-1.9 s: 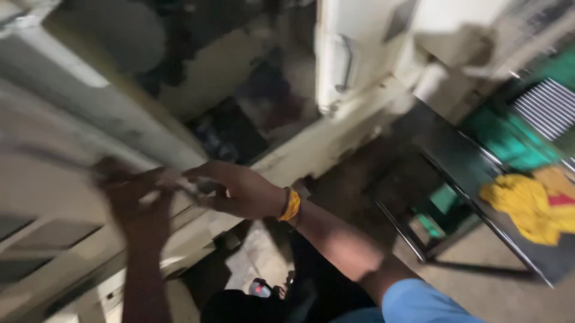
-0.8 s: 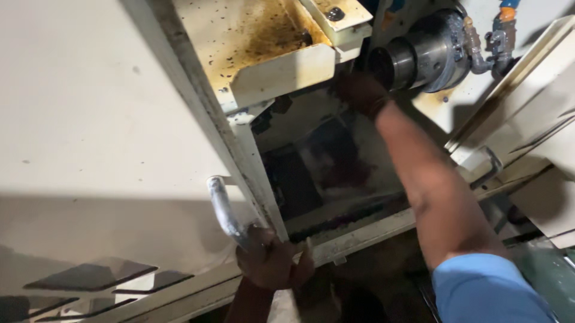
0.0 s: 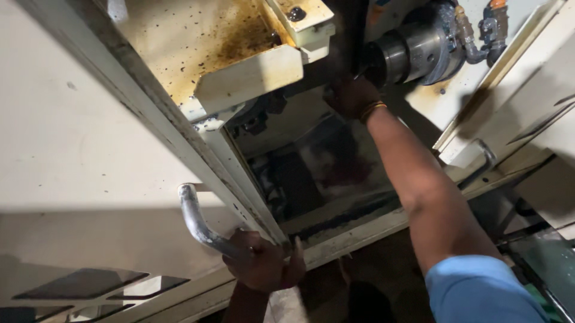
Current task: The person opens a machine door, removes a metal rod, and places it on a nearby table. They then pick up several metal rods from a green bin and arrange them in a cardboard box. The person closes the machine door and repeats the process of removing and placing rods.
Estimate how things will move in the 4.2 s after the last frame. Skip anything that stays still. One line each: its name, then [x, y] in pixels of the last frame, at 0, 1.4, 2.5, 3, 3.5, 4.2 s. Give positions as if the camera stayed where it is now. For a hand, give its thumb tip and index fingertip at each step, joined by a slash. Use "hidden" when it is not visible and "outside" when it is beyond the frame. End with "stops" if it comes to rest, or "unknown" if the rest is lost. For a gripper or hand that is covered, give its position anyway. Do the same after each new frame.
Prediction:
cream sliding machine door with windows: [526, 103] [526, 103] outside [446, 116] [366, 169] [311, 126]
shiny metal rod: hidden hidden [421, 187] [445, 153] [380, 185] [286, 233]
left hand: [293, 240]/[280, 253] [288, 245]/[262, 251] [292, 216]/[279, 227] [200, 299]/[178, 301] outside [285, 239]/[217, 189]
right hand: [327, 97]/[333, 85] [346, 75]/[347, 72] [394, 180]/[427, 180] [447, 138]/[413, 146] [354, 181]/[358, 173] [280, 245]/[283, 212]

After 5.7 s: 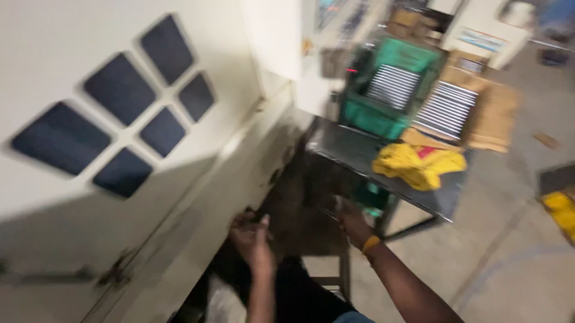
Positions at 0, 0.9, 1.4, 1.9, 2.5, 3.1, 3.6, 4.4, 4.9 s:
shiny metal rod: [334, 214] [364, 164] [379, 162] [352, 172] [330, 221] [327, 236] [330, 236] [357, 135] [346, 144]
shiny metal rod: hidden [359, 130] [359, 130] [359, 130] [359, 130] [359, 130] [359, 130] [359, 130] [354, 140]
small metal ring gauge: hidden [326, 257] [324, 257] [325, 255] [320, 231] [320, 239] [324, 240] [316, 240] [317, 245]
left hand: [266, 220]/[246, 215] [327, 238]/[325, 235] [326, 238]/[323, 236] [328, 237]/[328, 234] [311, 226]/[319, 227] [309, 226]/[322, 229] [312, 222]/[323, 230] [307, 224]/[315, 226] [307, 225]/[314, 226]
right hand: [336, 211]/[335, 197] [355, 169]/[369, 162] [365, 169]/[384, 168] [354, 176]/[355, 172] [325, 231]/[328, 227] [331, 237]/[328, 233] [329, 240]/[327, 237] [359, 142]/[355, 134] [349, 148]/[350, 143]

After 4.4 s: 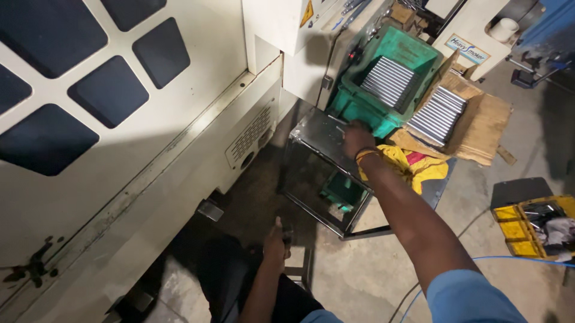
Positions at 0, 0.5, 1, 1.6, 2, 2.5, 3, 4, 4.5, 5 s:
shiny metal rod: [343, 130] [330, 138] [311, 236] [310, 235] [308, 239] [326, 215] [297, 220] [369, 142] [361, 112] [398, 40]
shiny metal rod: [340, 121] [340, 136] [297, 239] [298, 237] [298, 240] [332, 216] [292, 236] [376, 139] [360, 117] [396, 48]
left hand: [279, 219]/[287, 221] [279, 220]/[286, 222] [275, 220]/[285, 228] [282, 221]/[291, 230] [284, 222]/[294, 231] [277, 215]/[287, 225] [280, 224]/[287, 233] stops
right hand: [344, 138]/[341, 130] [334, 144]/[334, 138] [308, 245]/[304, 239] [309, 237]/[315, 244] [307, 244]/[313, 243] [311, 222]/[320, 230] [291, 229]/[294, 234] [365, 132]/[362, 135] [348, 118]/[355, 115] [402, 59]/[400, 48]

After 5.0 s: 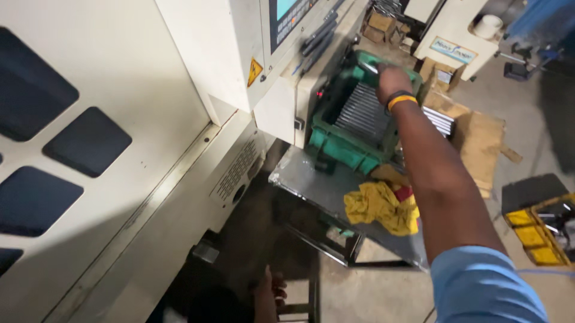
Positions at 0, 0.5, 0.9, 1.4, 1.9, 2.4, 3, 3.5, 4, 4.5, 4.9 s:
shiny metal rod: [370, 68] [370, 82] [370, 84] [375, 85] [375, 85] [375, 85] [375, 85] hidden hidden hidden hidden
shiny metal rod: [372, 72] [372, 75] [372, 77] [372, 80] [368, 84] [366, 83] [380, 86] hidden hidden hidden hidden
left hand: [265, 266]/[281, 277] [283, 258]/[297, 272] [280, 259]/[295, 273] [279, 260]/[293, 273] [279, 261]/[292, 275] [278, 263]/[291, 274] [313, 224]/[314, 228] [338, 185]/[328, 194] [347, 188]/[333, 197] stops
right hand: [381, 82]/[377, 69] [375, 92]/[375, 90] [376, 94]/[376, 93] [378, 76]/[376, 75] [377, 87]/[377, 89] [376, 87]/[377, 84] [413, 65]/[415, 54] [398, 70]/[392, 66] [364, 92]/[363, 92] [372, 92]/[364, 91] [372, 93]/[374, 95]

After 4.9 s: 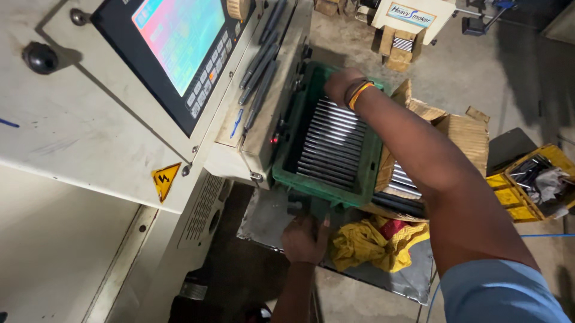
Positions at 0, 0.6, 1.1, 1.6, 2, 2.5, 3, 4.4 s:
right hand: [336, 95]/[338, 96] [353, 101]/[358, 101] [324, 92]/[332, 91] [323, 88]/[334, 89] [337, 94]/[338, 94] [349, 96]/[352, 99] [346, 113]/[346, 113] [337, 174]/[317, 150]

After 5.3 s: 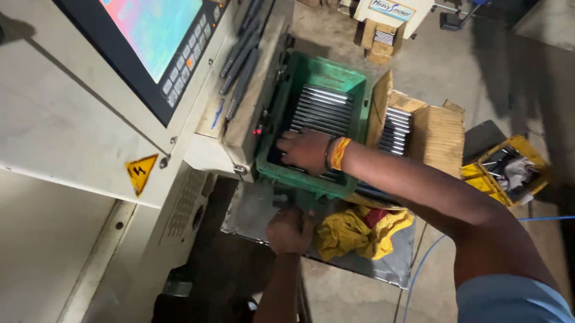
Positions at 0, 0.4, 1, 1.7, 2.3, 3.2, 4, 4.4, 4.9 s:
left hand: [311, 213]/[301, 218] [309, 214]/[297, 221] [305, 215]/[294, 219] [309, 212]/[297, 216] [302, 241]/[293, 236] [317, 117]/[313, 119] [313, 94]/[298, 96] [307, 94]/[303, 91] [307, 96]/[305, 91]
right hand: [310, 169]/[292, 162] [303, 165]/[287, 163] [290, 166]/[286, 154] [283, 166]/[300, 156] [278, 178]/[295, 165] [285, 215]/[288, 190] [298, 187]/[303, 163] [327, 124]/[323, 111] [310, 102]/[313, 104]

